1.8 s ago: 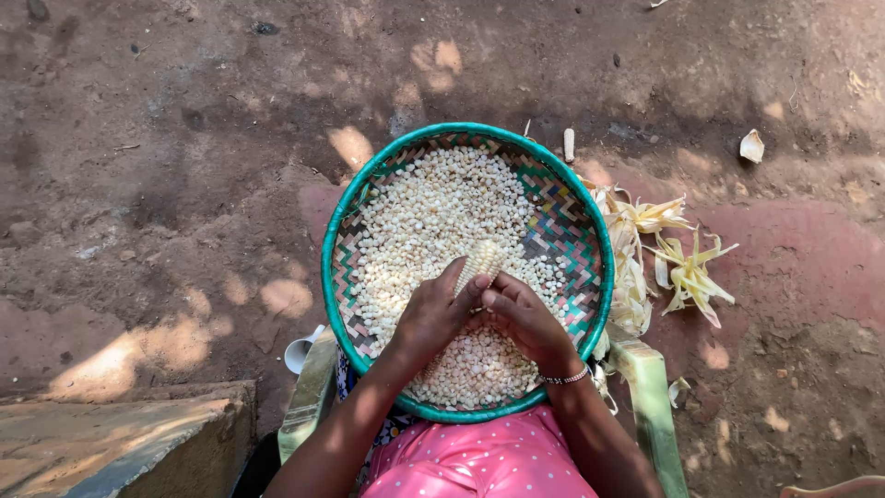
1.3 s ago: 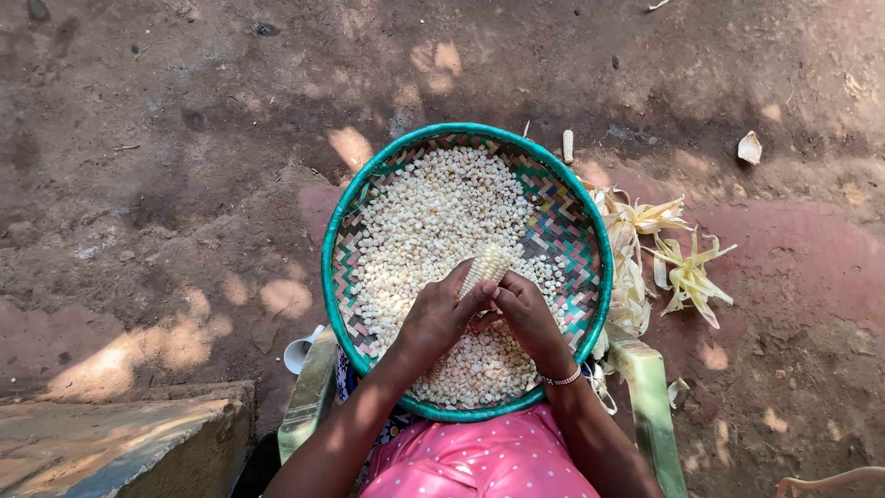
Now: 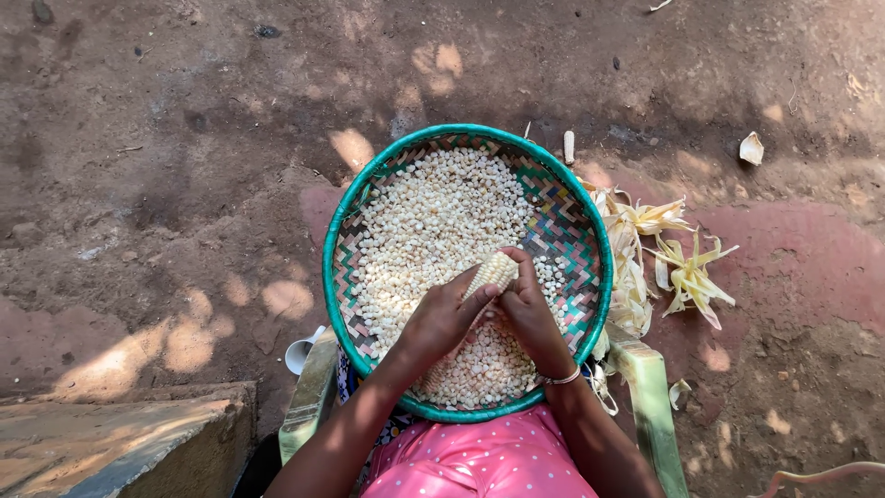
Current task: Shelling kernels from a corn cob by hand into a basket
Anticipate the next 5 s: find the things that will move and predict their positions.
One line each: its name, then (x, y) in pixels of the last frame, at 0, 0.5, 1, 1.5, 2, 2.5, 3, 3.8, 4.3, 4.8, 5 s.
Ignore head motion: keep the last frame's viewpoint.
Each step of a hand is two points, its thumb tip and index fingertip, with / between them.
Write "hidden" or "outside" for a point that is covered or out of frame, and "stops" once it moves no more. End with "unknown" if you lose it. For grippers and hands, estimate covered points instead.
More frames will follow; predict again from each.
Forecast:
right hand: (498, 287)/(501, 252) (490, 282)/(482, 250) (497, 289)/(492, 257) (494, 279)/(485, 258) (490, 283)/(482, 254) (497, 283)/(490, 258) (492, 286)/(481, 257) (495, 280)/(480, 258) (495, 285)/(479, 265) (491, 287)/(478, 256) (501, 277)/(485, 262)

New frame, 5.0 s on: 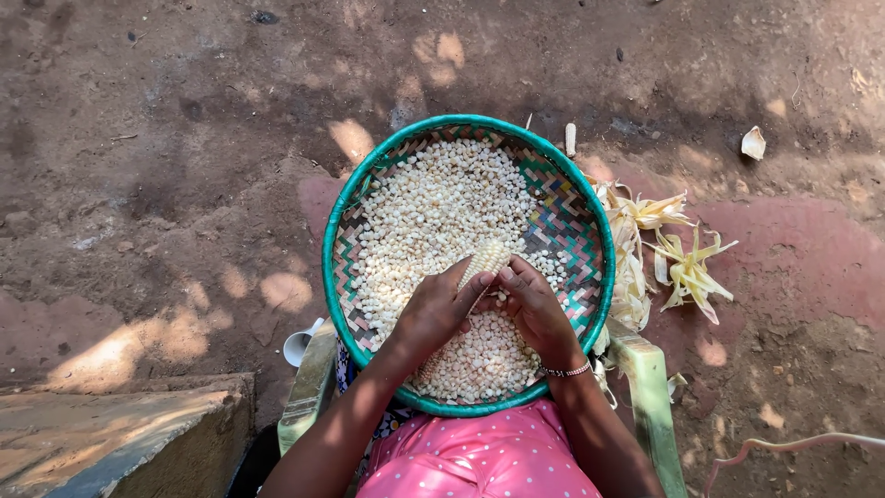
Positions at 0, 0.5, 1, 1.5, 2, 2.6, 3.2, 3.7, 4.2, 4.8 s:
white corn cob: (476, 274) (487, 281) (478, 275) (489, 283) (480, 277) (475, 275) (477, 279) (476, 277) (480, 282) (467, 301)
left hand: (486, 276)/(480, 269) (503, 279)/(494, 274) (495, 273)/(477, 263) (507, 281)/(497, 275) (497, 278)/(482, 266) (487, 272)/(482, 277) (491, 268)/(484, 298) (489, 270)/(481, 295) (500, 281)/(492, 280) (483, 267)/(487, 294)

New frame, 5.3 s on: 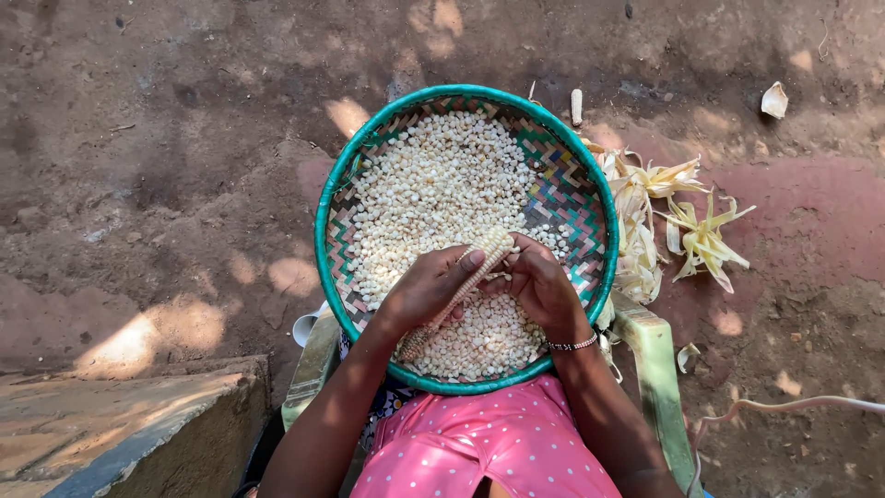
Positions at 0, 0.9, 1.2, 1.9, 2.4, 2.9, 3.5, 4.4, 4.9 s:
white corn cob: (469, 275) (475, 261) (477, 266) (479, 266) (476, 265) (477, 262) (476, 260) (481, 261) (483, 265)
left hand: (483, 246)/(486, 274) (493, 253)/(486, 261) (490, 251)/(494, 266) (493, 251)/(496, 246) (499, 257)/(489, 242) (498, 253)/(487, 237) (490, 252)/(482, 237) (494, 254)/(494, 235) (499, 258)/(492, 244)
right hand: (510, 262)/(490, 244) (505, 253)/(483, 233) (505, 261)/(488, 237) (503, 271)/(484, 240) (522, 253)/(496, 239) (520, 254)/(494, 237) (521, 248)/(493, 239) (512, 265)/(491, 238) (513, 264)/(493, 238)

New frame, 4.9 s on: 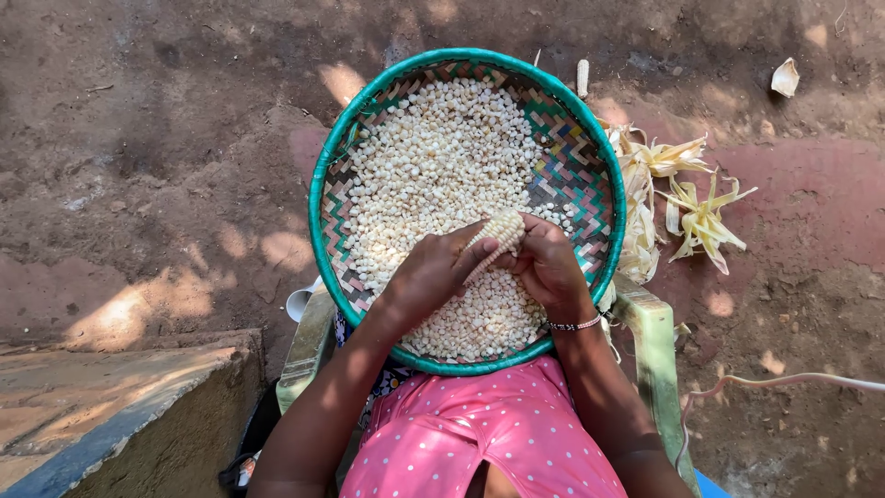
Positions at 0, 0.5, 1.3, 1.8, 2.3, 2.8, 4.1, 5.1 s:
white corn cob: (484, 245) (485, 244) (477, 241) (481, 237) (491, 249) (489, 248) (411, 220) (403, 222)
left hand: (504, 240)/(494, 223) (494, 237)/(481, 213) (496, 235)/(485, 213) (497, 237)/(488, 213) (511, 250)/(500, 227) (502, 241)/(488, 214) (424, 207)/(427, 193) (430, 202)/(412, 208)
right hand: (515, 244)/(495, 216) (513, 243)/(494, 217) (514, 224)/(493, 204) (536, 211)/(506, 200) (546, 204)/(515, 215) (529, 211)/(511, 213) (453, 295)/(424, 280) (450, 294)/(431, 246)

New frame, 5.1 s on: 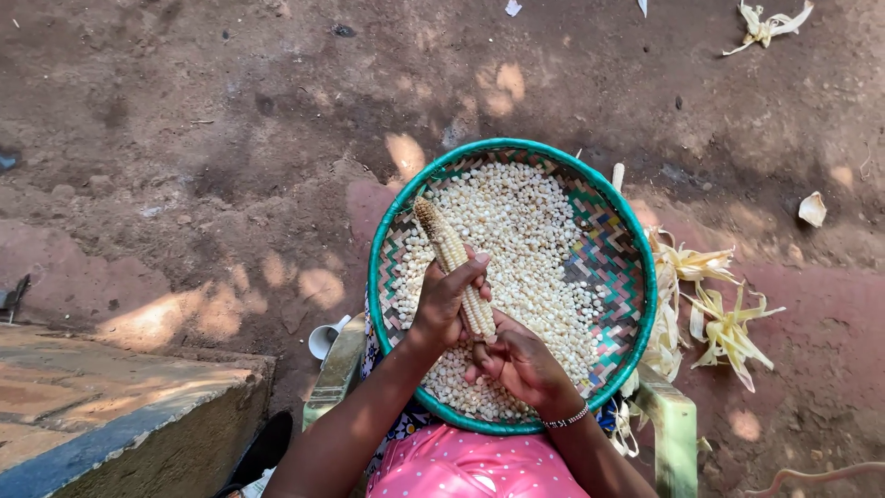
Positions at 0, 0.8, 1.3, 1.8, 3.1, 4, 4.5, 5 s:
right hand: (488, 343)/(476, 297) (493, 351)/(466, 315) (484, 339)/(464, 313) (498, 332)/(477, 315) (494, 335)/(470, 308) (495, 331)/(472, 307) (498, 327)/(472, 313) (494, 336)/(472, 310)

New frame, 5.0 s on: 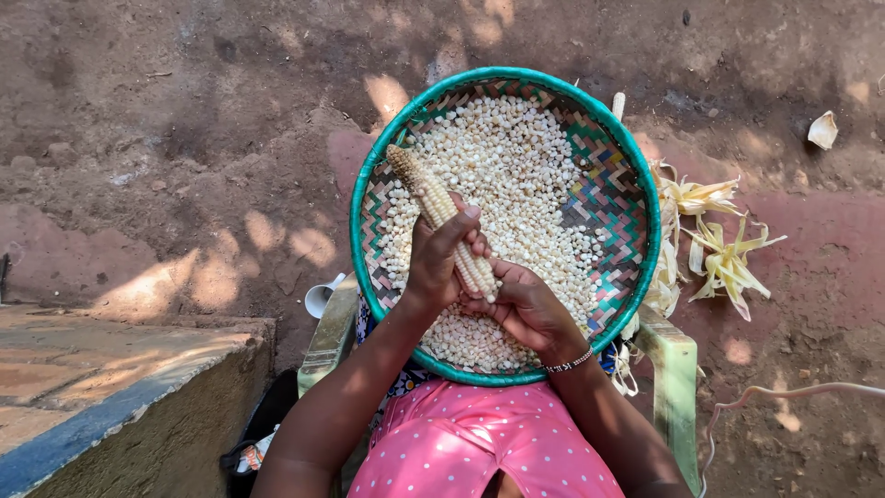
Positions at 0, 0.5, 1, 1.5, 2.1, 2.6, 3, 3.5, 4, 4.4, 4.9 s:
white corn cob: (445, 223) (451, 223) (439, 217) (450, 228) (442, 220) (443, 221) (444, 216) (441, 217) (463, 223) stops
left hand: (475, 211)/(466, 210) (488, 217)/(477, 214) (472, 208)/(461, 205) (490, 223)/(478, 221) (478, 213)/(466, 211) (478, 213)/(466, 213) (480, 212)/(468, 212) (473, 209)/(464, 207) (503, 235)/(493, 225) (494, 226)/(486, 218) (506, 235)/(494, 227)

